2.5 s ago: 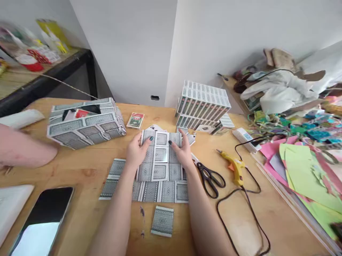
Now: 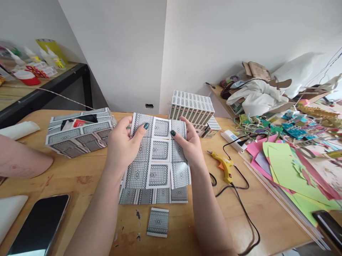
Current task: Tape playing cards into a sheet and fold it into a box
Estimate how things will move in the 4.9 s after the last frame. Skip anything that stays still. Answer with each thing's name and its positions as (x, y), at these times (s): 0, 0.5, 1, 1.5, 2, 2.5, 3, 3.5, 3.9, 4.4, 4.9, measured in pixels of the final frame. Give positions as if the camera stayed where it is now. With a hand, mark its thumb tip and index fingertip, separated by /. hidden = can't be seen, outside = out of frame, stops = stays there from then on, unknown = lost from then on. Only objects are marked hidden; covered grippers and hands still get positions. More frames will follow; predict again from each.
sheet of joined playing cards: (152, 152) (153, 150) (153, 149) (148, 145) (146, 143) (151, 148) stops
left hand: (146, 126)/(142, 121) (146, 125)/(143, 121) (147, 125)/(143, 121) (142, 123)/(137, 118) (140, 121)/(134, 116) (147, 124)/(142, 118) (146, 124)/(142, 119) (147, 125)/(141, 117) (147, 124)/(142, 117) stops

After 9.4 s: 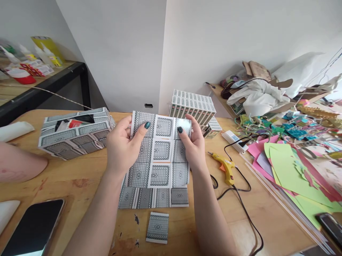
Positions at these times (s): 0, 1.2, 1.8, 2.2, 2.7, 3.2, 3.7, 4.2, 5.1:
sheet of joined playing cards: (153, 151) (156, 150) (158, 149) (159, 149) (159, 149) (161, 145) (160, 142) (161, 148) (156, 161)
narrow strip of playing cards: (181, 152) (180, 152) (180, 151) (181, 151) (180, 152) (179, 147) (178, 142) (179, 150) hidden
left hand: (147, 126)/(145, 119) (147, 126)/(143, 121) (156, 132)/(147, 116) (152, 128)/(148, 115) (150, 128)/(149, 124) (150, 125)/(147, 119) (155, 133)/(147, 120) (158, 137)/(154, 125) (157, 144)/(159, 122)
right hand: (182, 129)/(186, 115) (174, 138)/(188, 113) (178, 134)/(190, 112) stops

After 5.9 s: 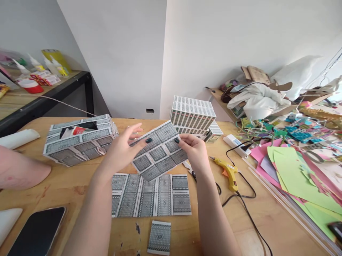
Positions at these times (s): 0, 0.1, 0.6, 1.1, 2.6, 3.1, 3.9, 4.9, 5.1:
sheet of joined playing cards: (158, 152) (158, 146) (157, 142) (162, 164) (163, 167) (164, 164) (160, 139) (159, 149) (158, 150)
left hand: (148, 141)/(144, 125) (140, 137)/(134, 123) (142, 136)/(143, 131) (147, 139)/(150, 136) (156, 136)/(153, 137) (157, 135)/(155, 133) (151, 144)/(150, 141) (148, 153)/(148, 149) (148, 154)/(148, 151)
right hand: (177, 140)/(175, 139) (182, 137)/(181, 135) (182, 139)/(189, 126) (171, 143)/(171, 141) (180, 143)/(180, 137) (182, 142)/(180, 135) (166, 149)/(168, 142) (162, 160)/(166, 152) (161, 160)/(166, 154)

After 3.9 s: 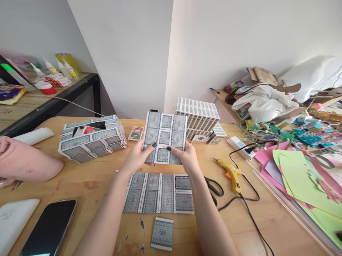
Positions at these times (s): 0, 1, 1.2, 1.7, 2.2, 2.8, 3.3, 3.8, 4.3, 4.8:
sheet of joined playing cards: (165, 139) (163, 148) (162, 149) (157, 156) (159, 167) (158, 171) (156, 173) (156, 175) stops
left hand: (156, 144)/(155, 141) (152, 152)/(152, 148) (152, 153)/(152, 150) (146, 149)/(147, 152) (149, 151)/(149, 157) (148, 150)/(150, 151) (149, 152)/(150, 152) (149, 153)/(151, 152) (152, 153)/(152, 151) (152, 154)/(153, 150)
right hand: (170, 148)/(172, 143) (166, 159)/(170, 152) (165, 159)/(169, 154) (164, 164)/(165, 157) (172, 152)/(169, 151) (168, 155)/(165, 155) (167, 155)/(165, 151) stops

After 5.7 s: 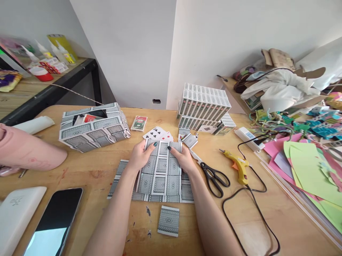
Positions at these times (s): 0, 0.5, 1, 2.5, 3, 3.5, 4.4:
sheet of joined playing cards: (161, 167) (161, 167) (161, 166) (164, 148) (165, 147) stops
right hand: (171, 148)/(168, 143) (171, 148)/(167, 144) (171, 148)/(167, 144) (172, 146)/(171, 142) (176, 144)/(174, 141) stops

